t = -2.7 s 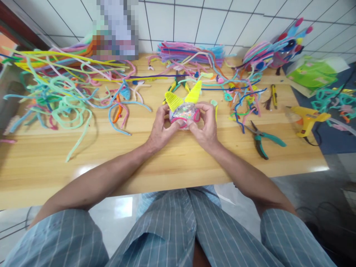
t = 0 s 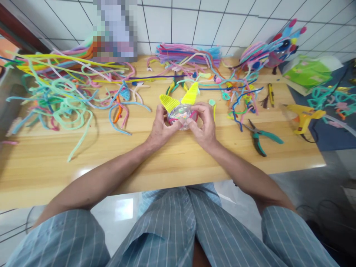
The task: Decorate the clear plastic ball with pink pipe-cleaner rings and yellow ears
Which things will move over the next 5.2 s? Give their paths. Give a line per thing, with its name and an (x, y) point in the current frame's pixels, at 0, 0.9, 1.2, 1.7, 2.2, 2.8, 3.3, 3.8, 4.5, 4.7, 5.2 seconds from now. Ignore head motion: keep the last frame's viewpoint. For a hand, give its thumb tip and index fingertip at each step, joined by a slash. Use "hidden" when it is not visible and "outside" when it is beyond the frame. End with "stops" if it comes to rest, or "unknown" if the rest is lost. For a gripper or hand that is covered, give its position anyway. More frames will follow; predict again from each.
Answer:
clear plastic ball with yellow ears and pink rings: (182, 116) (183, 114) (184, 113) (183, 115) (184, 114) (185, 118) (183, 118) (182, 118) (187, 87) (180, 91) (181, 92)
left hand: (184, 120)/(173, 108) (191, 124)/(175, 106) (190, 124)/(175, 106) (190, 127)/(175, 106) unknown
right hand: (187, 120)/(191, 110) (197, 113)/(197, 106) (205, 108)/(203, 116) (203, 109)/(200, 115) (198, 117)/(200, 106) (181, 128)/(191, 106) (177, 130)/(187, 105) (178, 128)/(188, 105) (188, 84)/(195, 77) (177, 92)/(187, 82) (180, 94)/(188, 84)

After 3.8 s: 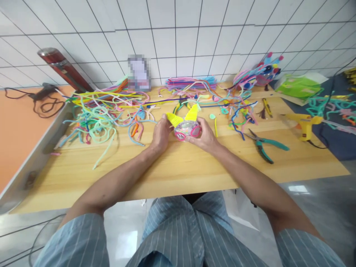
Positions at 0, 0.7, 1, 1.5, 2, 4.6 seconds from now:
clear plastic ball with yellow ears and pink rings: (187, 130) (189, 105) (184, 109) stops
left hand: (165, 113)/(173, 119) (175, 116)/(174, 116) (176, 121)/(174, 119) (176, 122)/(174, 119) unknown
right hand: (183, 138)/(191, 119) (190, 103)/(195, 97) (181, 109)/(190, 102) (184, 111)/(191, 103) (182, 111)/(188, 99) (183, 110)/(191, 98)

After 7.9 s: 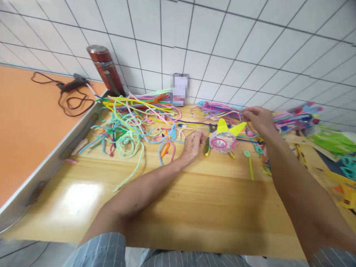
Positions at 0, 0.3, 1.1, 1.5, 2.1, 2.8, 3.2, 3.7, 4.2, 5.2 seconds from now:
short pale pink pipe cleaner: hidden hidden (196, 132) (196, 132) (196, 132) (196, 132) (203, 130) (194, 109) (191, 134) (204, 144)
blue headband with orange and pink pipe cleaners: (166, 148) (166, 148) (166, 148) (166, 148) (166, 148) (166, 148) (166, 148) (170, 152) (169, 156) (169, 156)
tiny orange pipe-cleaner piece: hidden (256, 118) (274, 134) (264, 135) (265, 135) (257, 140) (254, 146) hidden hidden hidden
left hand: (200, 129)/(205, 138) (201, 131)/(205, 140) (177, 130)/(176, 133) (177, 131)/(176, 132) (180, 136)/(178, 131) (181, 127)/(183, 128) (188, 127)/(185, 130) (185, 112)/(179, 115) (180, 110)/(175, 112) (170, 116)/(164, 120)
right hand: (245, 113)/(242, 114) (260, 114)/(261, 113) (279, 132)/(274, 130) (268, 134)/(263, 132) (269, 134)/(263, 133) (260, 139)/(253, 139) (259, 142)/(247, 142) (238, 144)/(230, 143) (218, 150)/(211, 147) (204, 157)/(198, 160)

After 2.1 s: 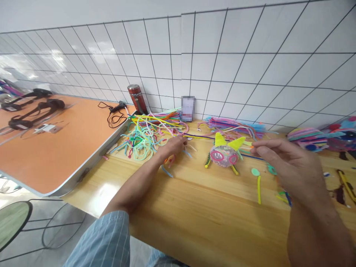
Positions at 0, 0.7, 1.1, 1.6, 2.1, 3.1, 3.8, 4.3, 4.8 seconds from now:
short pale pink pipe cleaner: (190, 143) (190, 143) (198, 141) (185, 124) (183, 143) (192, 152) (215, 142) (194, 152) (196, 162)
long lilac pipe cleaner: hidden hidden hidden hidden hidden (160, 121) (194, 129) (157, 144) (159, 145)
long yellow pipe cleaner: hidden hidden hidden (194, 141) (194, 141) (194, 141) (204, 141) (207, 141) (192, 116)
tiny orange pipe-cleaner piece: (252, 148) (241, 152) (236, 156) hidden hidden hidden hidden hidden hidden
left hand: (187, 148)/(186, 143) (187, 139)/(189, 141) (190, 139)/(189, 142) (185, 126)/(182, 129) (182, 124)/(179, 126) (176, 130)/(171, 133) (213, 156)/(206, 158) (204, 146)/(207, 140) (179, 124)/(178, 127)
right hand: (254, 147)/(252, 146) (243, 151)/(240, 151) (237, 153)/(232, 153) (225, 155)/(220, 155) (210, 160)/(208, 158) (198, 166)/(196, 169) (208, 157)/(205, 160) (198, 166)/(195, 170) (205, 178)/(202, 185)

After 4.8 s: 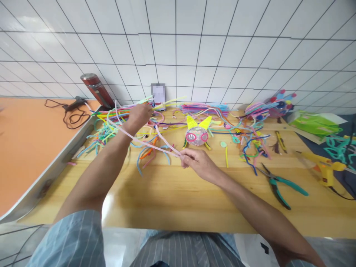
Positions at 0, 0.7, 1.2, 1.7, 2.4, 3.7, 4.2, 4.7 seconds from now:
short pale pink pipe cleaner: (166, 142) (193, 170) (203, 171) (205, 168) (202, 167) (195, 166) stops
long lilac pipe cleaner: (135, 139) (117, 113) stops
long yellow pipe cleaner: (164, 104) (164, 132) stops
left hand: (153, 113)/(151, 117) (190, 172)/(188, 174) (191, 172)/(188, 179) (189, 169)/(188, 175) (191, 172)/(194, 172) (192, 168)/(194, 171) (192, 168)/(192, 172) (190, 166)/(190, 169)
right hand: (180, 157)/(179, 164) (199, 171)/(194, 174) (217, 171)/(213, 174) (220, 167)/(219, 169) (208, 171)/(202, 169) (201, 164)/(198, 166) (199, 166)/(196, 167) (197, 167)/(195, 168)

